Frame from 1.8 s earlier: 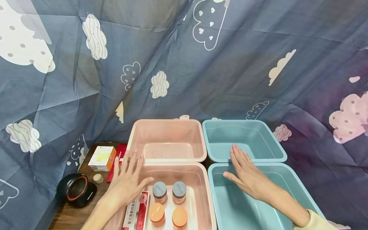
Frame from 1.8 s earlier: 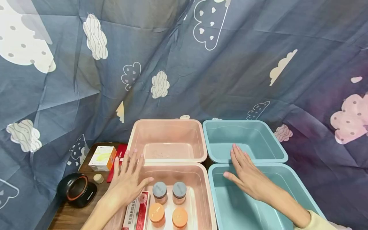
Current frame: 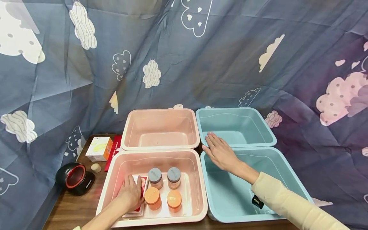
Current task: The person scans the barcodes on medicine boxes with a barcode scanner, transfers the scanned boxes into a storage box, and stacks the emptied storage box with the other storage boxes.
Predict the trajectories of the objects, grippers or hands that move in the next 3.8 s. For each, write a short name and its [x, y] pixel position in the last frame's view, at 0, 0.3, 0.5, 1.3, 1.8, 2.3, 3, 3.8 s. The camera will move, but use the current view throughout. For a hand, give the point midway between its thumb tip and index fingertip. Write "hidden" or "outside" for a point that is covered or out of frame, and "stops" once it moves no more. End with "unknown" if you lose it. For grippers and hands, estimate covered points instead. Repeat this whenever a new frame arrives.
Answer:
red and white medicine box: [138, 195] [136, 192] [136, 190] [111, 176] [83, 182] [114, 157] [149, 129] [151, 136]
left hand: [149, 188] [151, 189] [151, 187] [115, 177] [85, 185] unknown

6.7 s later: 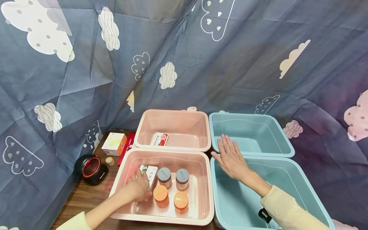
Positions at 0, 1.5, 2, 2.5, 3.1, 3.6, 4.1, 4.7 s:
green and white medicine box: [146, 179] [103, 173] [102, 170] [113, 143] [161, 127] [160, 134] [163, 138] [158, 138]
left hand: [153, 184] [106, 173] [105, 174] [117, 149] [169, 131] [167, 139] [172, 134] [176, 163]

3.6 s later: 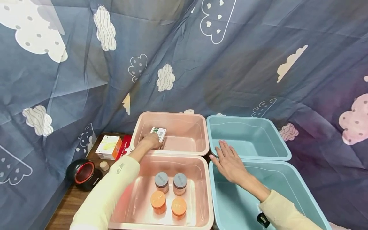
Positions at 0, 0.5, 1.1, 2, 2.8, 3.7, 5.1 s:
bottle with gray cap: [162, 182] [162, 182] [162, 182] [162, 183] [132, 175] [88, 170] [134, 128]
left hand: [164, 142] [168, 137] [174, 168] [167, 178] [137, 168] [90, 165] [143, 120]

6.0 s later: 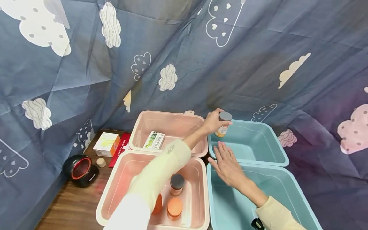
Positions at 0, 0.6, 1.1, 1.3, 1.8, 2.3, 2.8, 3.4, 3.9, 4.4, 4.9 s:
bottle with gray cap: [223, 124] [221, 133] [221, 137] [220, 138] [218, 144] [214, 150] stops
orange bottle: [158, 204] [158, 204] [158, 204] [158, 204] [158, 204] [158, 204] [158, 204] [154, 202] [149, 188] [115, 170] [87, 170]
left hand: [234, 117] [231, 126] [230, 135] [228, 135] [229, 121] [189, 144] [167, 186] [161, 200] [155, 186] [123, 164] [91, 166]

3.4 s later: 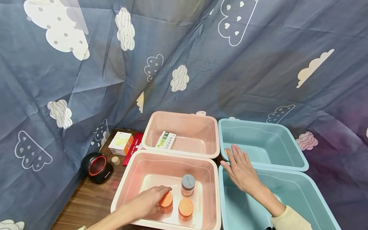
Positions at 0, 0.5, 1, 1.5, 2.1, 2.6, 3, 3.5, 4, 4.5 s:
orange bottle: [166, 201] [160, 187] [129, 169] [103, 167] [102, 168] [125, 135] [175, 117] [221, 121] [244, 133] [253, 157]
left hand: [172, 200] [166, 185] [136, 163] [106, 163] [108, 163] [134, 128] [185, 111] [232, 114] [256, 128] [250, 133]

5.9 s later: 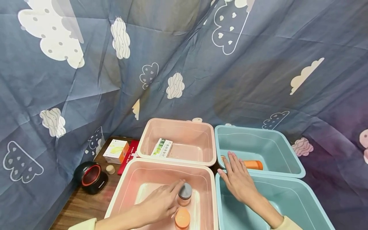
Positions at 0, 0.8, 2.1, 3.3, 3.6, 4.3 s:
bottle with gray cap: [185, 194] [185, 194] [98, 165] [98, 176] [101, 170] [186, 131]
left hand: [186, 194] [189, 193] [106, 158] [104, 169] [109, 162] [198, 124]

